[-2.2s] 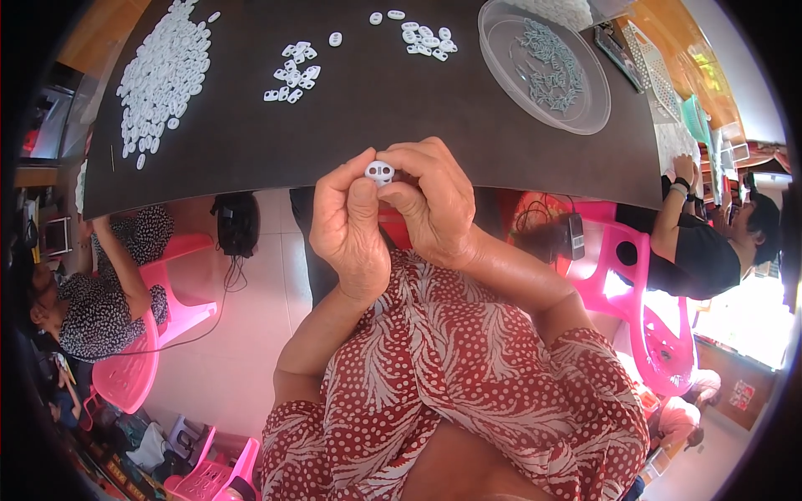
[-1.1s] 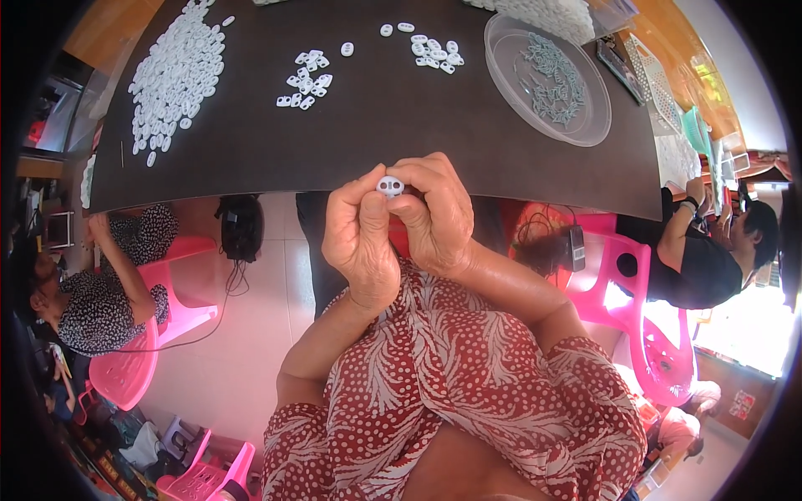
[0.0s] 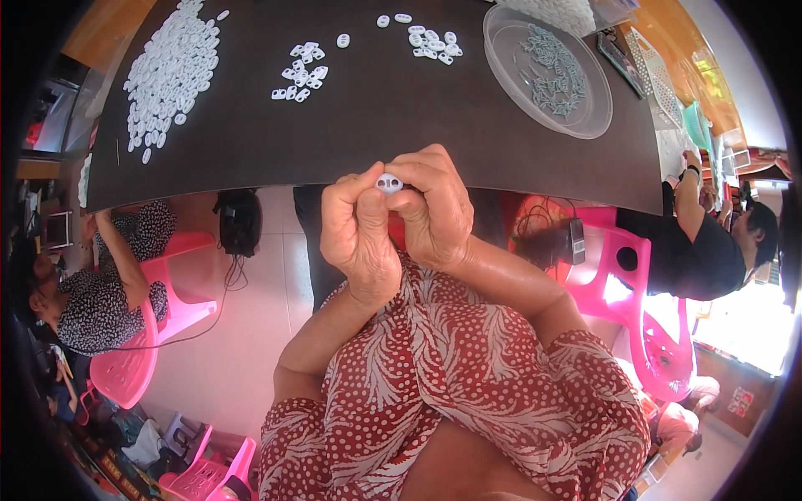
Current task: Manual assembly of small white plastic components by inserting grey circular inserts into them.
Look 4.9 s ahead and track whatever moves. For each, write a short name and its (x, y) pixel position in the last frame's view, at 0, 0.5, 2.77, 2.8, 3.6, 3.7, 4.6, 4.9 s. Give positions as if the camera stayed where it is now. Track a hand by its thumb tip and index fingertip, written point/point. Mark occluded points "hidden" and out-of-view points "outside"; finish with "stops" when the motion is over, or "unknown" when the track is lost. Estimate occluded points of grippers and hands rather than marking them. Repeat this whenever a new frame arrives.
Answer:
small white plastic insert: hidden hidden hidden hidden hidden hidden (415, 107) (413, 124)
left hand: (373, 196)/(377, 174) (373, 189)/(378, 173) (325, 42)/(328, 30) (328, 39)/(332, 28) (367, 60)/(374, 40) (373, 67)/(378, 47) (413, 113)/(417, 92) (414, 133)/(418, 110)
right hand: (377, 195)/(395, 168) (380, 189)/(394, 167) (655, 133)/(655, 121) (652, 134)/(652, 123) (446, 85)/(444, 71) (443, 81)/(445, 71) (427, 108)/(423, 106) (428, 116)/(430, 106)

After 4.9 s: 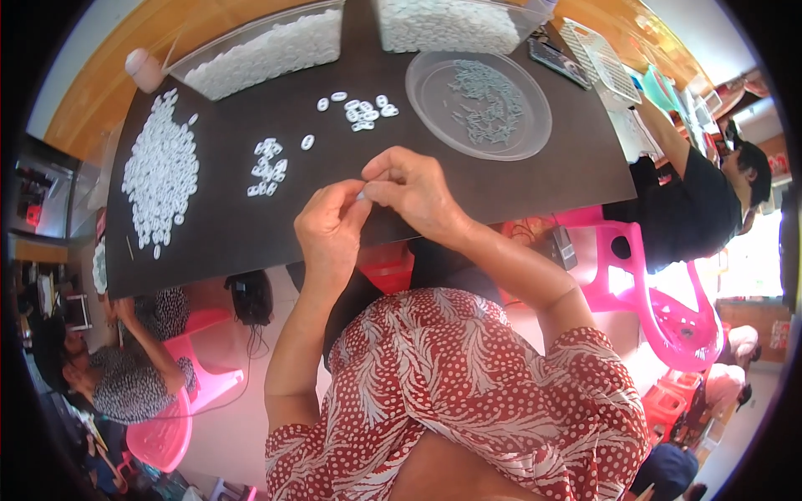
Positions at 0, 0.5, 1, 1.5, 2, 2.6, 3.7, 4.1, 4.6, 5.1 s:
small white plastic insert: (362, 195) (366, 201) (364, 204) (356, 195) (356, 211) (356, 220) (348, 228) (340, 226) (339, 226) (305, 222)
small grey metal spring: hidden hidden hidden (420, 136) (367, 211) (364, 217) (355, 225) (351, 225) (347, 226) (313, 217)
left hand: (366, 202)/(364, 182) (365, 201)/(366, 197) (364, 204)/(364, 198) (353, 195)/(356, 192) (353, 213)/(356, 205) (356, 222)/(359, 218) (349, 230)/(352, 225) (340, 228)/(343, 223) (339, 229)/(342, 224) (307, 225)/(302, 211)
right hand: (372, 186)/(373, 176) (464, 99)/(466, 99) (447, 103)/(455, 102) (428, 136)/(426, 129) (373, 209)/(374, 197) (369, 219)/(368, 207) (358, 226)/(359, 216) (359, 228)/(360, 221) (354, 229)/(356, 226) (327, 138)/(315, 127)

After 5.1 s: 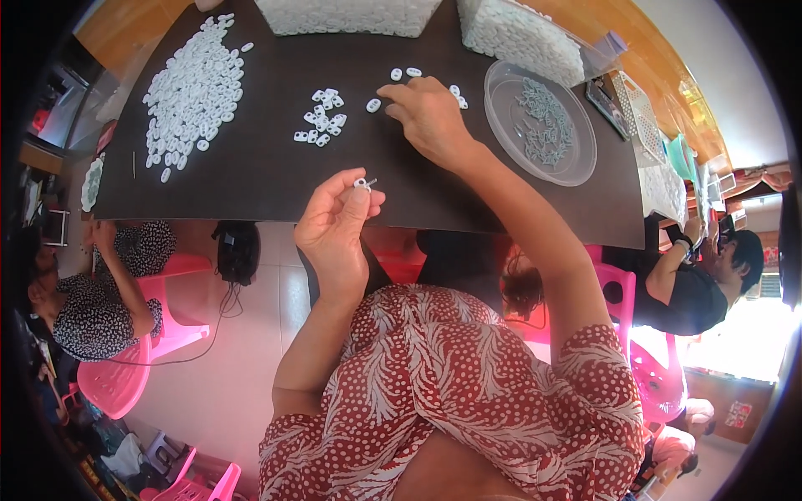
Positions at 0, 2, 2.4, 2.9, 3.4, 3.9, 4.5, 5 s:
white oval cord lock shell: (373, 105) (415, 178) (412, 181) (406, 189) (403, 194) (405, 197) (403, 200) (399, 209)
small white plastic insert: (361, 184) (398, 196) (396, 197) (397, 198) (400, 205) (404, 207) (402, 210) (398, 216)
small grey metal spring: (371, 182) (406, 190) (404, 191) hidden hidden hidden hidden hidden
left hand: (363, 188)/(359, 172) (400, 198)/(399, 184) (401, 200)/(398, 187) (402, 200)/(394, 183) (396, 201)/(394, 180) (392, 201)/(393, 185) (392, 209)/(394, 187) (390, 220)/(390, 201)
right hand: (394, 108)/(386, 93) (423, 181)/(418, 168) (419, 186)/(416, 171) (416, 192)/(412, 182) (411, 201)/(408, 188) (408, 215)/(410, 190) (409, 216)/(408, 192) (401, 219)/(411, 196)

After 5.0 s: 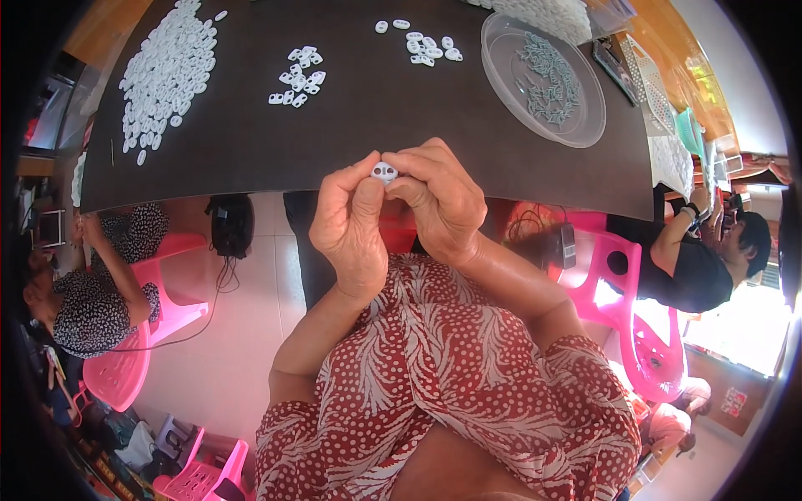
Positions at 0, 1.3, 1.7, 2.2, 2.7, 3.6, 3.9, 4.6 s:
white oval cord lock shell: (383, 170) (379, 190) (378, 193) (445, 111) hidden hidden hidden hidden
left hand: (373, 184)/(373, 163) (368, 207)/(373, 176) (367, 203)/(372, 178) (380, 118)/(388, 93) (402, 68)/(416, 59) (393, 71)/(397, 65) (408, 92)/(407, 90) (423, 130)/(419, 125)
right hand: (387, 182)/(397, 155) (372, 201)/(389, 175) (377, 195)/(386, 176) (453, 119)/(457, 110) outside (528, 11)/(523, 5) (476, 97)/(473, 86) (454, 127)/(455, 120)

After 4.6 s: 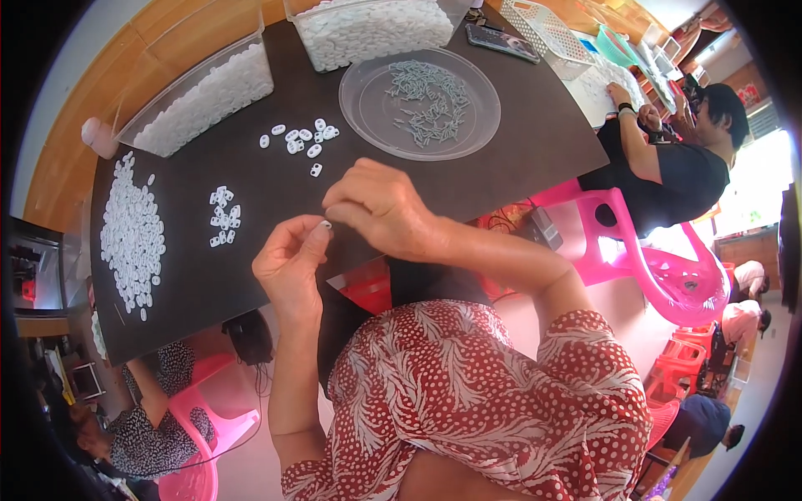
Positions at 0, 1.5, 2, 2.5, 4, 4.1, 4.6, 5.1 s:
small white plastic insert: (326, 225) (310, 238) (313, 247) (313, 251) (294, 248) (294, 248) (294, 247) (287, 250)
small grey metal spring: hidden (324, 231) (322, 244) (319, 247) (301, 245) (302, 244) (303, 243) (292, 244)
white oval cord lock shell: (313, 150) (313, 150) (313, 150) (313, 150) (313, 150) (313, 150) (306, 174) (299, 200)
left hand: (317, 224)/(314, 220) (311, 241)/(310, 234) (314, 248)/(313, 243) (315, 252)/(314, 247) (293, 253)/(289, 240) (294, 253)/(289, 240) (295, 252)/(290, 238) (288, 253)/(283, 239)
right hand: (339, 208)/(335, 203) (337, 228)/(329, 224) (329, 242)/(325, 234) (325, 248)/(322, 238) (341, 157)/(328, 152) (339, 144)/(323, 141) (332, 146)/(325, 144) (299, 193)/(294, 190)

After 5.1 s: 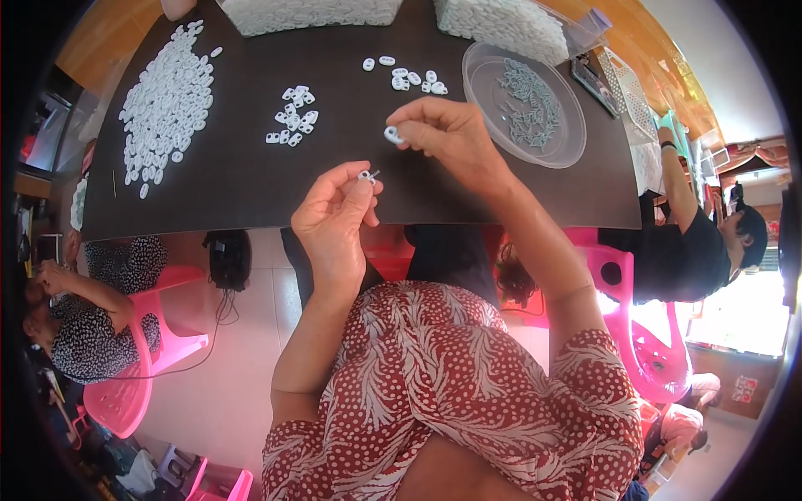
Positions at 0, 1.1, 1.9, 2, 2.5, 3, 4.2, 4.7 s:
small white plastic insert: (366, 177) (370, 183) (375, 190) (376, 191) (381, 195) (381, 198) hidden hidden
white oval cord lock shell: (393, 134) (375, 174) (374, 180) (375, 181) (382, 185) (381, 189) (374, 204) (378, 216)
left hand: (366, 181)/(365, 164) (369, 183)/(367, 174) (365, 182)/(363, 165) (363, 182)/(363, 165) (367, 186)/(369, 170) (373, 191)/(374, 171) (357, 214)/(362, 192) (362, 230)/(366, 207)
right hand: (403, 127)/(394, 122) (387, 171)/(379, 166) (385, 199)/(376, 173) (385, 199)/(379, 173) (389, 200)/(388, 177) (388, 205)/(390, 185) (368, 220)/(382, 194) (370, 224)/(383, 202)

